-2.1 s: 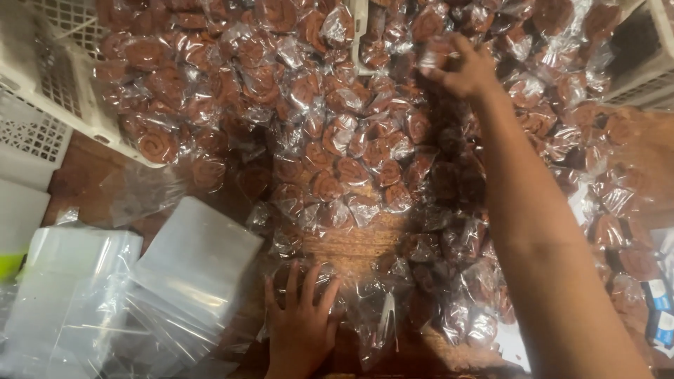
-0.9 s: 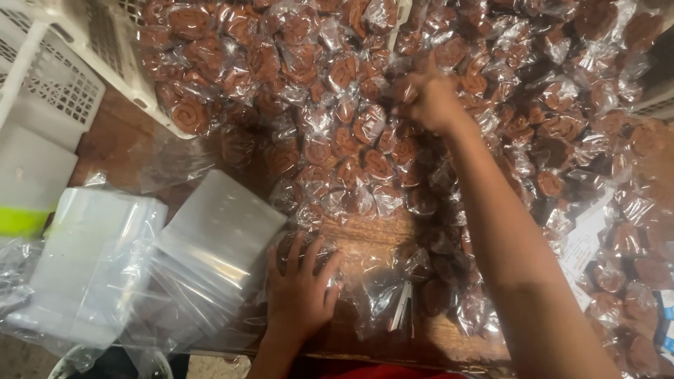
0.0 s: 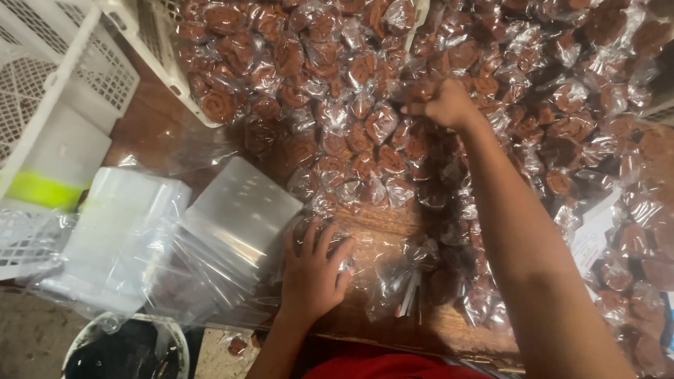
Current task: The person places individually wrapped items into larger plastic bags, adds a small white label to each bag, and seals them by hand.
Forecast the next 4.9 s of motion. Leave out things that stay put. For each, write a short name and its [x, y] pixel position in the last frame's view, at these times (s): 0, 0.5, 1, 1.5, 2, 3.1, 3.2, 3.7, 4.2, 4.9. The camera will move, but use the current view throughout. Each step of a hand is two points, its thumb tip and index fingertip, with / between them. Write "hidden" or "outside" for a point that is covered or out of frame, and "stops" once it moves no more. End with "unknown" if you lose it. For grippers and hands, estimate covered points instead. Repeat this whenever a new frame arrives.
clear plastic packing bag: [343, 263] [343, 263] [324, 253] [327, 259] [325, 260] [330, 261] [328, 261] [335, 264] stops
wrapped brown roll slice: [421, 253] [421, 253] [390, 238] [387, 242] [392, 234] [383, 278] [378, 280] [355, 287] hidden hidden
wrapped brown roll slice: [421, 93] [448, 234] hidden hidden hidden [412, 250] stops
left hand: [348, 268]/[351, 241] [338, 282]/[348, 251] [385, 298]/[391, 292] [352, 327]/[372, 290] [357, 325]/[369, 286] [388, 313]/[383, 274] [370, 311]/[373, 271] [385, 345]/[415, 293] [365, 306]/[351, 259] [351, 297]/[339, 246]
right hand: [403, 108]/[402, 97] [421, 246]/[431, 238] [385, 252]/[378, 236] [374, 239]/[373, 234] [392, 258]/[385, 245] [385, 286]/[380, 289] [386, 286]/[385, 264] [365, 294]/[368, 308] [361, 312]/[357, 277] [350, 313]/[353, 271]

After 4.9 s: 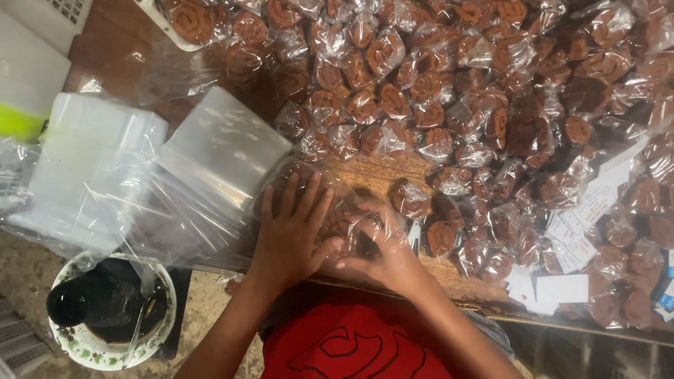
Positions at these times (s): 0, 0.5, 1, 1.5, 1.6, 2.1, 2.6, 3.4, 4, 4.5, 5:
clear plastic packing bag: [326, 211] [324, 210] [327, 211] [327, 212] [325, 211] [328, 218] [335, 227] stops
wrapped brown roll slice: hidden hidden hidden hidden hidden hidden hidden hidden [351, 123] [343, 129] [369, 129]
left hand: [342, 243]/[331, 191] [341, 244]/[331, 192] [346, 241]/[338, 194] [351, 242]/[335, 193] [347, 236]/[329, 185] [344, 231]/[333, 186] stops
right hand: [340, 260]/[346, 217] [367, 242]/[354, 233] [331, 251]/[341, 239] [360, 251]/[345, 241] [364, 229]/[350, 215] [340, 246]/[333, 214] [399, 269]/[382, 260] [384, 103]/[382, 75] [400, 91]/[403, 102] [338, 147]/[335, 139] [359, 148]/[361, 129]

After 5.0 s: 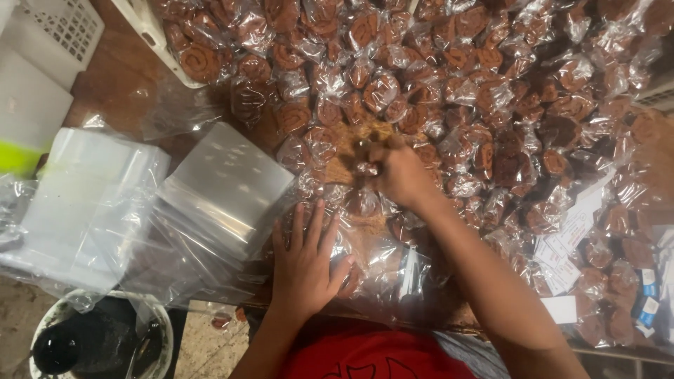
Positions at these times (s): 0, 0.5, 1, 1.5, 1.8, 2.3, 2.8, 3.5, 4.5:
clear plastic packing bag: [343, 263] [343, 263] [343, 263] [330, 247] [338, 252] [331, 249] [337, 242] [340, 246] [360, 244]
wrapped brown roll slice: [369, 163] [409, 127] [377, 153] [449, 239] [409, 281] [380, 259] hidden hidden hidden
left hand: [351, 258]/[337, 216] [353, 259]/[336, 217] [366, 267]/[361, 225] [364, 294]/[384, 259] [369, 295]/[391, 248] [382, 304]/[415, 254] [392, 246]/[390, 222] [383, 232]/[379, 235] [389, 287]/[399, 234]
right hand: [360, 181]/[361, 163] [412, 117]/[415, 106] [364, 165]/[359, 151] [456, 245]/[461, 221] [408, 295]/[420, 273] [392, 269]/[387, 257] [389, 262]/[412, 246] [405, 255]/[378, 243] [416, 261]/[406, 282]

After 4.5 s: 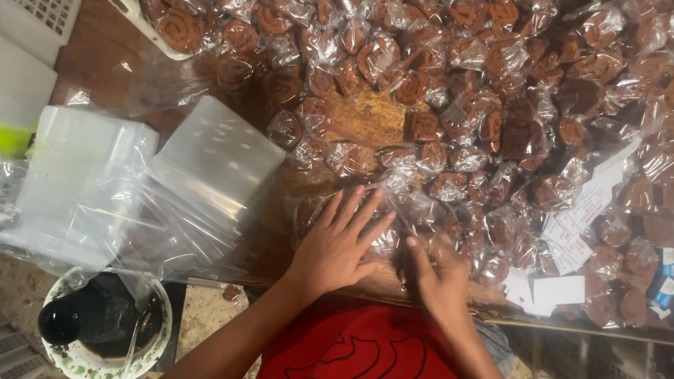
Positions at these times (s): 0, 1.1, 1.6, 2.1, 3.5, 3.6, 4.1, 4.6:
left hand: [384, 267]/[394, 212] [381, 256]/[384, 200] [385, 261]/[384, 203] [372, 273]/[389, 207] [390, 252]/[384, 195] [386, 246]/[379, 190] [355, 249]/[363, 197] [402, 256]/[394, 199]
right hand: [411, 241]/[400, 262] [393, 234]/[395, 262] [387, 250]/[388, 245] [388, 247]/[390, 223] [382, 222]/[385, 212] [400, 212]/[393, 220] [507, 213]/[499, 213] [628, 176]/[650, 172]

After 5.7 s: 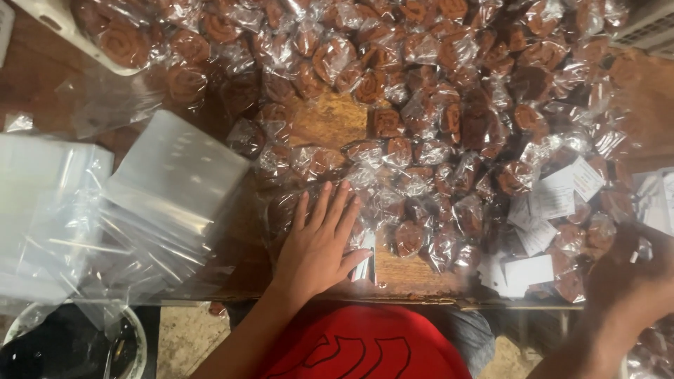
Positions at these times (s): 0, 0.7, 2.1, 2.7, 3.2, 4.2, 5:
small white label: hidden [537, 237] [411, 244] [408, 209] [375, 213] [354, 213] [311, 225]
left hand: [371, 252]/[358, 200] [370, 251]/[358, 198] [382, 244]/[391, 230] [343, 237]/[317, 190] [324, 228]/[307, 191] [268, 217]/[260, 186] [280, 219]/[269, 188]
right hand: [632, 221]/[630, 226] [574, 234]/[571, 244] [500, 260]/[484, 265] [426, 203]/[416, 212] [376, 209]/[389, 207] [356, 212]/[360, 194] [348, 226]/[342, 223]

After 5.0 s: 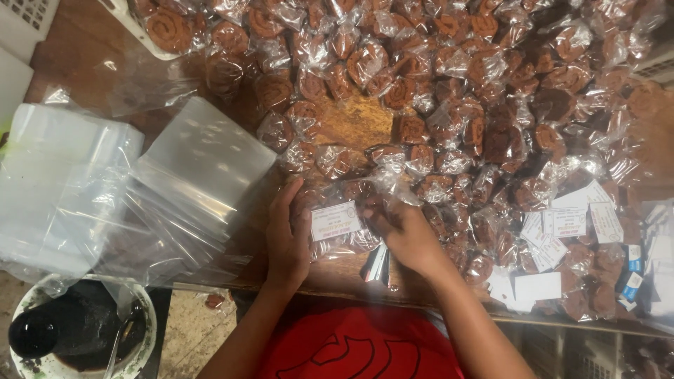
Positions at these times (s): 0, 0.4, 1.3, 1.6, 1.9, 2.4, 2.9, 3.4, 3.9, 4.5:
clear plastic packing bag: [342, 216] [365, 207] [408, 225] [386, 236] [378, 244] [381, 258] [373, 247] [373, 238] [378, 229] [374, 223]
small metal stapler: [377, 263] [377, 263] [377, 263] [377, 263] [377, 263] [377, 263] [377, 263] [377, 263] [377, 263] [400, 268]
left hand: [305, 213]/[296, 181] [362, 239]/[366, 189] [366, 228]/[380, 232] [367, 236]/[381, 248] [390, 281]/[378, 258] [394, 286]/[381, 251] [357, 244]/[336, 239] [372, 245]/[368, 215] [377, 244]/[370, 239] [365, 233]/[358, 234]
right hand: [371, 225]/[364, 222] [399, 245]/[389, 246] [438, 225]/[469, 205] [364, 274]/[385, 227] [388, 265]/[391, 276] [398, 275]/[397, 267] [366, 276]/[380, 246] [391, 254]/[386, 250] [399, 240]/[397, 236] [400, 281]/[403, 252]

